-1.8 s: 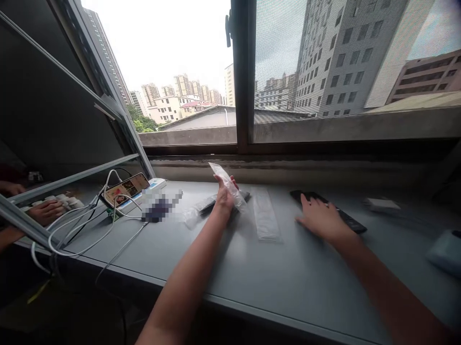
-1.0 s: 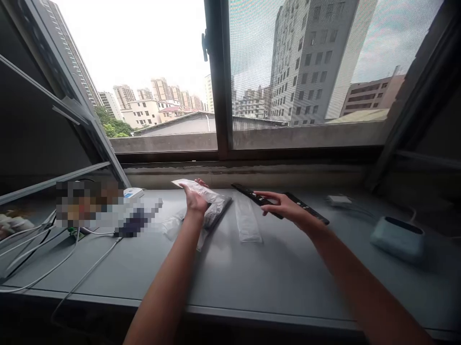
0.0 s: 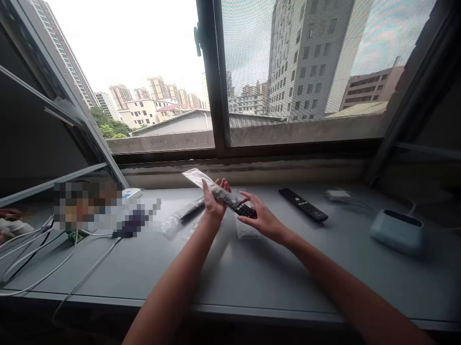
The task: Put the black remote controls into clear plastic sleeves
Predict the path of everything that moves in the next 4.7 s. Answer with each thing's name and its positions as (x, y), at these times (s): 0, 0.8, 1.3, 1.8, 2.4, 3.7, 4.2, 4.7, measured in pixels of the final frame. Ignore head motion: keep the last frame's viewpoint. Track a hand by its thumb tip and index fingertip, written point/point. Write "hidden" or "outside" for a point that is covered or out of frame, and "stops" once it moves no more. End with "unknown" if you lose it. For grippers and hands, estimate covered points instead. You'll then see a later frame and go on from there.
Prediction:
black remote control: (234, 203) (240, 199) (245, 202) (234, 203) (225, 203) (217, 214) stops
black remote control: (303, 205) (303, 205) (303, 205) (303, 205) (303, 205) (303, 205) (300, 199) (278, 223)
clear plastic sleeve: (211, 188) (235, 196) (242, 199) (232, 202) (223, 206) (213, 218) stops
clear plastic sleeve: (246, 226) (246, 226) (246, 226) (252, 212) (274, 195) (261, 185) (239, 188) (240, 190)
left hand: (204, 180)/(218, 180) (226, 182)/(246, 183) (239, 189)/(255, 193) unknown
right hand: (238, 217)/(239, 194) (246, 210)/(240, 193) (251, 206)/(250, 202) (252, 236)/(246, 233) (264, 197)/(264, 196) (261, 199)/(255, 194) (308, 212)/(300, 204) (292, 241)/(279, 220)

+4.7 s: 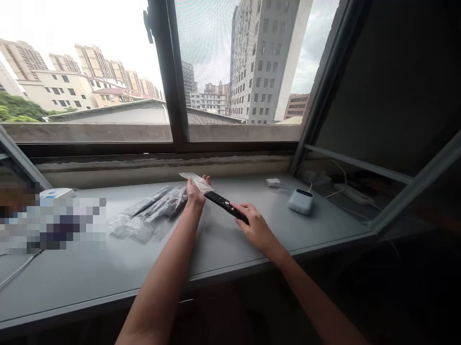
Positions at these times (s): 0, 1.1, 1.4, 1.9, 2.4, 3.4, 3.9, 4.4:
black remote control: (227, 206) (226, 188) (228, 192) (230, 197) (203, 205) (189, 214) stops
clear plastic sleeve: (197, 182) (224, 182) (227, 186) (229, 196) (204, 207) (185, 220) stops
smartphone with white charging cable: (13, 203) (13, 203) (13, 203) (13, 203) (13, 203) outside outside outside
left hand: (189, 178)/(200, 173) (217, 177)/(236, 177) (217, 179)/(237, 177) (223, 182)/(231, 186) unknown
right hand: (238, 219)/(229, 204) (231, 202)/(229, 190) (228, 211)/(227, 190) (240, 202)/(235, 200) (210, 213)/(206, 212) (206, 236)/(200, 230) (207, 237)/(201, 239) (205, 241)/(201, 243)

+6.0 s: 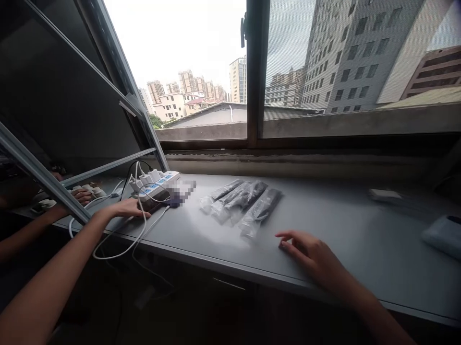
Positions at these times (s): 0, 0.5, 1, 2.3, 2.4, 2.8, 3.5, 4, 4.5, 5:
black remote control: (263, 208) (263, 208) (263, 208) (263, 208) (263, 208) (264, 201) (274, 197) stops
clear plastic sleeve: (260, 212) (260, 212) (260, 212) (260, 212) (260, 212) (263, 204) (273, 201) stops
smartphone with white charging cable: hidden hidden hidden (177, 225) (175, 225) (180, 218) (174, 234) (179, 247) stops
right hand: (282, 241)/(275, 238) (284, 244)/(275, 239) (215, 212)/(212, 197) (273, 220)/(267, 208) (263, 227)/(258, 211) (259, 227)/(248, 222) (257, 238)/(251, 227) (203, 257)/(191, 250) (193, 227)/(190, 214) (190, 225)/(190, 213)

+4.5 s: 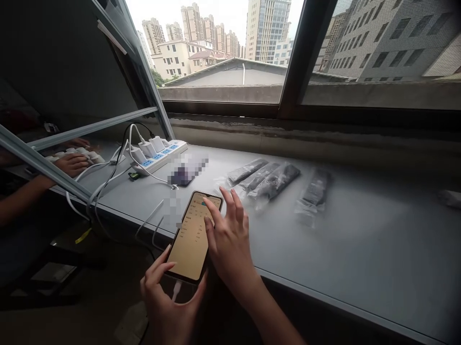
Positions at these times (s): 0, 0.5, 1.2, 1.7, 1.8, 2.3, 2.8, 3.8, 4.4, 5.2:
right hand: (210, 218)/(204, 200) (206, 215)/(204, 199) (209, 216)/(205, 200) (210, 218)/(207, 201) (209, 225)/(202, 211) (190, 256)/(183, 258) (202, 246)/(193, 255) (200, 251)/(189, 249) (188, 260)/(183, 254) (189, 257)/(183, 248)

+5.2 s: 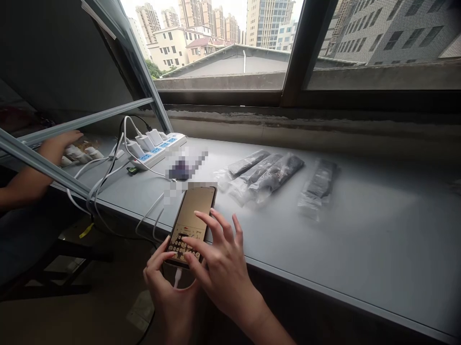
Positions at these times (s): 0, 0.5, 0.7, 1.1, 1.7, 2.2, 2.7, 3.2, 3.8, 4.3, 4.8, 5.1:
right hand: (188, 252)/(183, 243) (185, 258)/(181, 258) (186, 258)/(184, 262) (198, 245)/(192, 251) (196, 245)/(193, 252) (223, 239)/(206, 221) (222, 241)/(202, 226) (223, 244)/(200, 231) (200, 246)/(191, 246) (189, 251)/(183, 250) (172, 262)/(171, 248) (193, 254)/(186, 250)

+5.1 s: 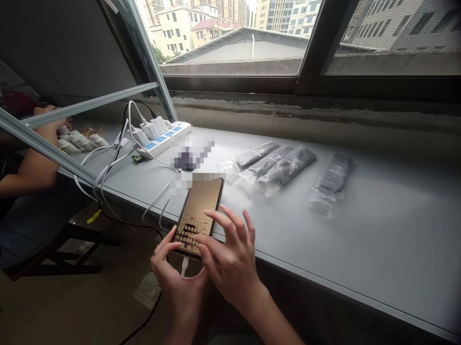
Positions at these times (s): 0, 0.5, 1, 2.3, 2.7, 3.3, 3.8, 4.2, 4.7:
left hand: (206, 248)/(180, 246) (209, 248)/(181, 246) (206, 248)/(181, 245) (205, 248)/(181, 246) (208, 247)/(182, 245) (208, 248)/(182, 246) (204, 249)/(182, 246) (199, 249)/(182, 247) (189, 248)/(177, 252)
right hand: (200, 245)/(193, 240) (213, 240)/(205, 242) (205, 239)/(200, 236) (212, 247)/(204, 248) (216, 244)/(206, 250) (218, 244)/(205, 250) (207, 246)/(199, 245) (195, 250)/(191, 242) (182, 256)/(181, 241)

